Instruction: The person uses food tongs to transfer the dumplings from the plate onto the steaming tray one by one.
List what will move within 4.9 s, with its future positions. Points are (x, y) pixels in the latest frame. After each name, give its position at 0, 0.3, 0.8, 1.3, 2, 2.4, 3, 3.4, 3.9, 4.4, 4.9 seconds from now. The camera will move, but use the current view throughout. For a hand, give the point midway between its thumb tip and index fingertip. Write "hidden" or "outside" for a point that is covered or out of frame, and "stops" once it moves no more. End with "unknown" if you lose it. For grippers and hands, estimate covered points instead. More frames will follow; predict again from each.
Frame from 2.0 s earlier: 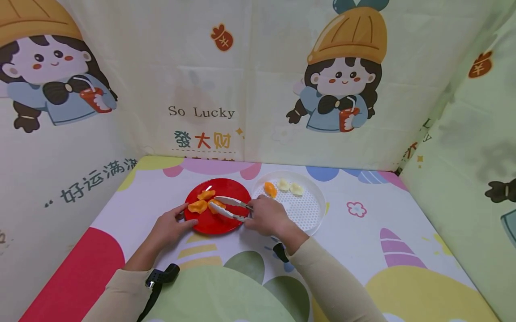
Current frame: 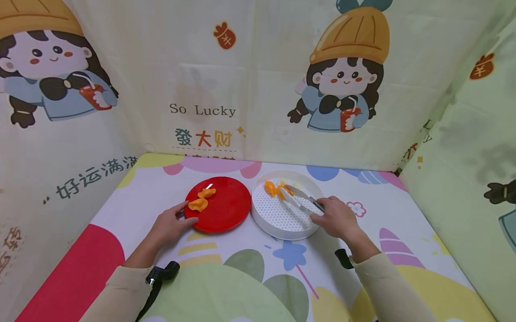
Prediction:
metal food tongs with white tips: (303, 199) (302, 201) (298, 197) (269, 202) (237, 206) (229, 207) (221, 207) (223, 207) (231, 206) (251, 198) (284, 193)
orange dumpling: (198, 205) (198, 205) (198, 205) (198, 205) (198, 205) (198, 205) (198, 205) (200, 206) (206, 204) (224, 192) (259, 184)
right hand: (316, 211) (315, 211) (311, 209) (281, 212) (250, 217) (242, 217) (233, 216) (235, 217) (243, 215) (264, 207) (300, 202)

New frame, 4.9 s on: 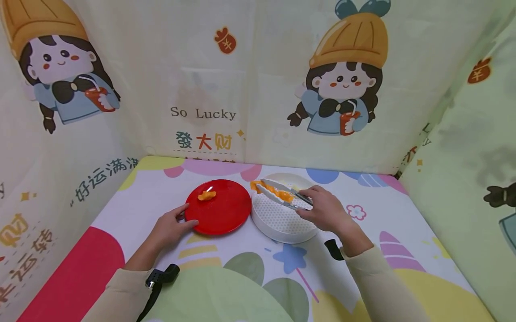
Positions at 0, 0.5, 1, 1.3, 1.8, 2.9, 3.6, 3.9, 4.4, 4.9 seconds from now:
metal food tongs with white tips: (283, 195) (315, 199) (323, 204) (321, 203) (320, 204) (291, 194) (250, 197) (238, 196) (228, 196) (228, 196)
orange dumpling: (258, 186) (290, 188) (298, 194) stops
right hand: (298, 204) (330, 209) (338, 214) (335, 214) (334, 214) (304, 204) (261, 205) (250, 204) (240, 204) (240, 205)

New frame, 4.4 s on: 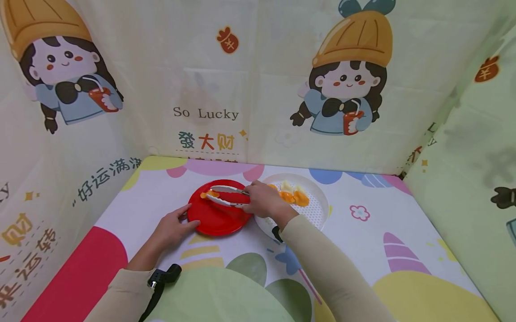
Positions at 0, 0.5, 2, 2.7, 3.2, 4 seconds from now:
metal food tongs with white tips: (231, 197) (231, 197) (293, 201) (287, 203) (288, 200) (265, 216)
orange dumpling: (210, 195) (211, 192) (269, 189) (264, 195) stops
right hand: (243, 205) (243, 206) (307, 212) (301, 214) (299, 211) (277, 227)

